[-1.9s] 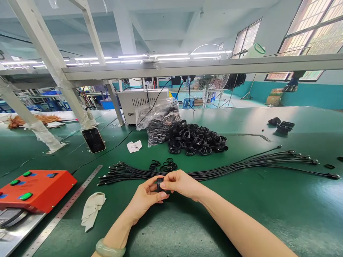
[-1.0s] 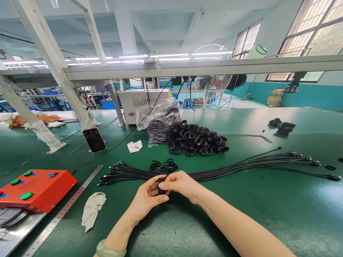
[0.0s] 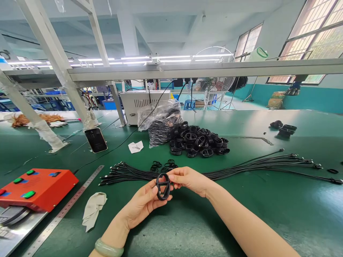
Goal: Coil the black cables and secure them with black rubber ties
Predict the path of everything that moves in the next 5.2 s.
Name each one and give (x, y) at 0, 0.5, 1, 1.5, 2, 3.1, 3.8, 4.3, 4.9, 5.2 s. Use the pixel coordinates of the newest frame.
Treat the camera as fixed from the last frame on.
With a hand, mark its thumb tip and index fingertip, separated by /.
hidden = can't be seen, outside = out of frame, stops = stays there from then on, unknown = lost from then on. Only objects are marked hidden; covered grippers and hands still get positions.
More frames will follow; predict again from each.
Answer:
black cable: (163, 186) (162, 191) (161, 194) (161, 190) (162, 186) (156, 184) (155, 188) (155, 181) (153, 187) (160, 184)
black rubber tie: (163, 184) (162, 188) (164, 189) (165, 177) (162, 184) hidden hidden hidden hidden hidden
left hand: (160, 185)/(166, 177) (165, 195)/(165, 175) (163, 204)/(163, 180) (166, 199)/(164, 174) (168, 197)/(166, 174) (157, 180)/(159, 172) (156, 180)/(158, 172) (150, 178)/(155, 167) (151, 175)/(157, 170) (165, 194)/(161, 169)
right hand: (168, 176)/(164, 179) (165, 187)/(164, 188) (169, 181)/(171, 186) (169, 171)/(171, 176) (160, 189)/(167, 190) (156, 201)/(162, 190) (158, 201)/(164, 193) (156, 193)/(159, 194) (157, 185)/(159, 186) (159, 183)/(163, 186)

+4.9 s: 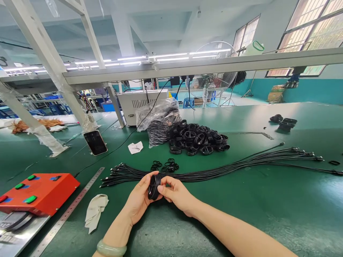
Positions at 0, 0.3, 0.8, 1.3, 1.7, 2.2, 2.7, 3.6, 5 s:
black cable: (154, 187) (161, 184) (160, 185) (161, 186) (162, 186) hidden hidden hidden hidden
left hand: (151, 175)/(157, 170) (166, 193)/(161, 169) (168, 195)/(163, 173) (167, 196)/(163, 173) (167, 196)/(164, 174) (157, 178)/(153, 164) (139, 173)/(140, 170) (155, 178)/(160, 176) (166, 215)/(170, 214)
right hand: (158, 185)/(160, 186) (159, 183)/(164, 185) (161, 180)/(164, 187) (161, 180)/(166, 186) (159, 183)/(167, 186) (178, 151)/(180, 153) (169, 163)/(170, 163) (179, 185)/(178, 182) unknown

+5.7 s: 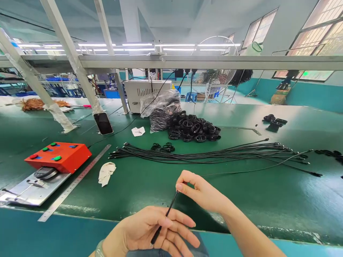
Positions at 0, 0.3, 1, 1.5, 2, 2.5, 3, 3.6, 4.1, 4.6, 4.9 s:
black cable: (214, 175) (220, 170) (227, 205) (217, 182) (206, 189) (221, 215) (215, 231) (146, 215) (144, 226) (141, 218) (143, 213)
left hand: (174, 223)/(194, 224) (181, 215)/(195, 213) (150, 176)/(159, 163) (164, 205)/(180, 201) (169, 213)/(182, 206) (155, 203)/(172, 192) (149, 191)/(160, 178) (153, 194)/(164, 191) (158, 199)/(170, 204) (148, 201)/(162, 186) (149, 198)/(157, 180)
right hand: (177, 183)/(180, 191) (173, 179)/(180, 186) (167, 223)/(166, 231) (165, 196)/(162, 200) (161, 192)/(161, 196) (165, 213)/(160, 210) unknown

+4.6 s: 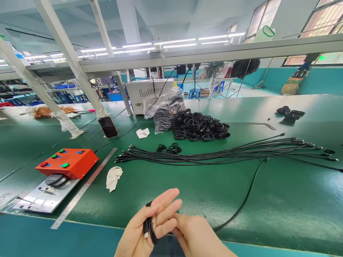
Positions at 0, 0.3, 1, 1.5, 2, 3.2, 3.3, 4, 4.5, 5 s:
black cable: (150, 225) (152, 219) (154, 224) (121, 221) (142, 209) (156, 216) (151, 210) (159, 209) (161, 207) (160, 210)
left hand: (156, 207)/(170, 191) (157, 203)/(165, 183) (163, 215)/(170, 197) (118, 195)/(133, 176) (146, 194)/(146, 179) (162, 203)/(174, 200) (158, 195)/(170, 199) (167, 190)/(178, 186) (172, 196)/(179, 189) (172, 196)/(183, 196)
right hand: (171, 224)/(165, 228) (178, 243)/(175, 244) (175, 230)/(176, 232) (170, 211)/(162, 213) (186, 244)/(197, 250) (173, 182)/(172, 190) (167, 184)/(167, 194) (167, 205)/(171, 223) (170, 208)/(177, 221) (164, 206)/(157, 209)

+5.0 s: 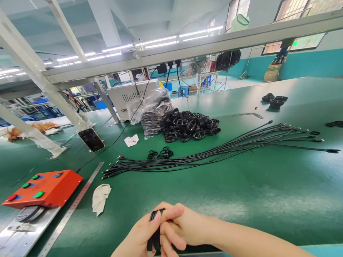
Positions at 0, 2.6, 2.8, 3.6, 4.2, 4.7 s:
black cable: (155, 230) hidden (156, 217) (162, 177) (161, 178) (161, 180)

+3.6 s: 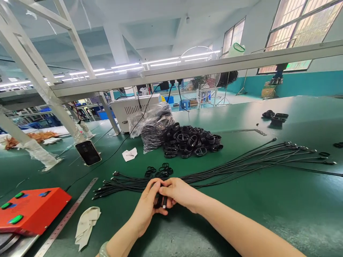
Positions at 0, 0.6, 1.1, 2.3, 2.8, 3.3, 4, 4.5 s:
black cable: (161, 200) (159, 200) (159, 203) (140, 187) (140, 188) (139, 187) (142, 190) (146, 187)
black rubber tie: hidden hidden hidden (160, 172) (150, 183) (154, 185) (152, 187) (151, 175)
left hand: (161, 179)/(165, 181) (158, 184)/(161, 184) (171, 209)/(164, 182) (153, 179)/(154, 181) (152, 181)/(152, 187) (150, 181)/(153, 184) (155, 187)/(154, 172) (155, 189)/(149, 170)
right hand: (160, 188)/(160, 194) (160, 192)/(162, 189) (166, 197)/(164, 194) (161, 169)/(162, 174) (149, 179)/(153, 184) (153, 191)/(151, 184) (155, 179)/(154, 177) (156, 174)/(155, 172)

